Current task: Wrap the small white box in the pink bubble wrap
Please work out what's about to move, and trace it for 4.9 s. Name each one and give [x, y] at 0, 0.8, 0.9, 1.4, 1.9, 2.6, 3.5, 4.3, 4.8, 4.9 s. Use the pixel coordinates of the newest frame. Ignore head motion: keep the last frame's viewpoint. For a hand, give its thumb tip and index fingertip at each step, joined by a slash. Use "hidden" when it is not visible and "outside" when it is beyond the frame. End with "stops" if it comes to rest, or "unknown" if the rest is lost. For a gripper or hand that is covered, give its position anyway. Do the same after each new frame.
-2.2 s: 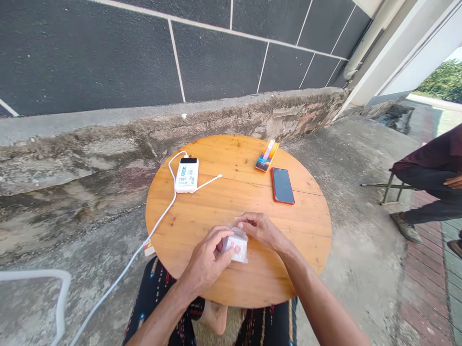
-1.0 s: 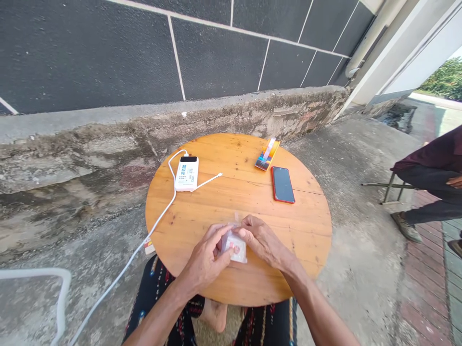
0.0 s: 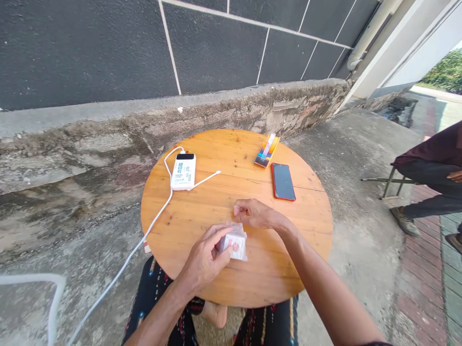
small white box in pink bubble wrap: [235, 244] [235, 244] [235, 244] [235, 242] [233, 241] [233, 237] [234, 236] [240, 230] stops
piece of clear tape: [234, 211] [236, 220] [236, 222] [234, 225] hidden hidden hidden hidden hidden hidden
left hand: [231, 246]/[235, 230] [230, 244]/[236, 230] [231, 244]/[235, 230] [231, 242]/[233, 227] [230, 241]/[234, 227] [224, 236]/[229, 221] [225, 251]/[229, 215] [229, 245]/[240, 220] [229, 245]/[243, 228] [229, 245]/[242, 228]
right hand: [242, 218]/[237, 219] [238, 218]/[239, 218] [238, 219]/[238, 219] [239, 226]/[235, 222] [239, 232]/[232, 233] [248, 272]/[224, 258] [237, 255]/[247, 216] [239, 244]/[250, 213] [239, 243]/[248, 216] [239, 244]/[247, 216]

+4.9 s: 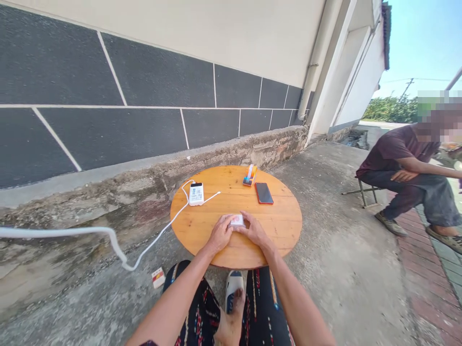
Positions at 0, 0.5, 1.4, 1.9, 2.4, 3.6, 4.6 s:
left hand: [230, 229]/[236, 217] [229, 233]/[229, 211] [227, 230]/[225, 213] [229, 229]/[227, 211] [230, 229]/[228, 211] [229, 223]/[232, 215] [228, 222]/[231, 217]
right hand: [236, 229]/[239, 212] [243, 238]/[252, 219] [247, 241]/[250, 222] [239, 231]/[241, 213] [239, 230]/[242, 213] [248, 222]/[248, 213] [246, 229]/[246, 217]

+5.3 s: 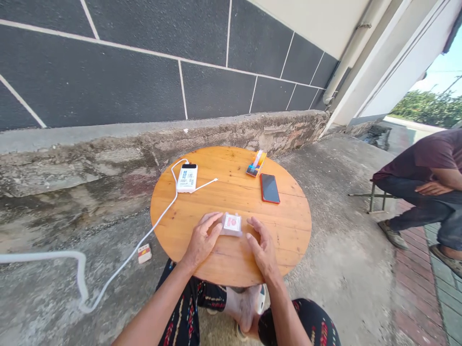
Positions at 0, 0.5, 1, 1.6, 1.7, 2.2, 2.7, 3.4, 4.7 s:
left hand: [219, 224]/[223, 215] [214, 226]/[226, 215] [212, 227]/[225, 218] [212, 227]/[227, 219] [213, 228]/[227, 218] [211, 230]/[224, 213] [213, 230]/[222, 212] [212, 230]/[221, 213] [213, 234]/[223, 211]
right hand: [247, 235]/[250, 220] [247, 234]/[246, 223] [239, 240]/[237, 222] [241, 239]/[237, 225] [240, 239]/[237, 224] [248, 235]/[244, 227] [243, 240]/[238, 227] [243, 240]/[237, 228] [247, 236]/[250, 218]

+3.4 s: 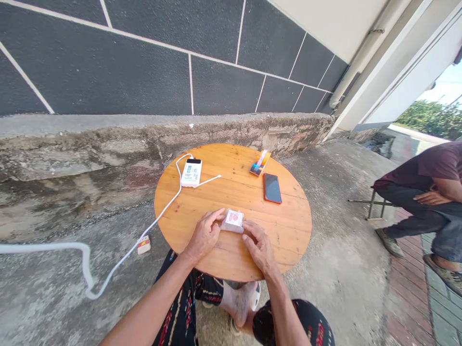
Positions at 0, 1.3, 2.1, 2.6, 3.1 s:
left hand: [215, 224]/[225, 209] [216, 229]/[227, 207] [226, 227]/[228, 207] [223, 229]/[229, 207] [222, 228]/[230, 208]
right hand: [245, 236]/[240, 225] [249, 233]/[253, 215] [252, 232]/[253, 216] [251, 231]/[251, 218] [247, 234]/[247, 219]

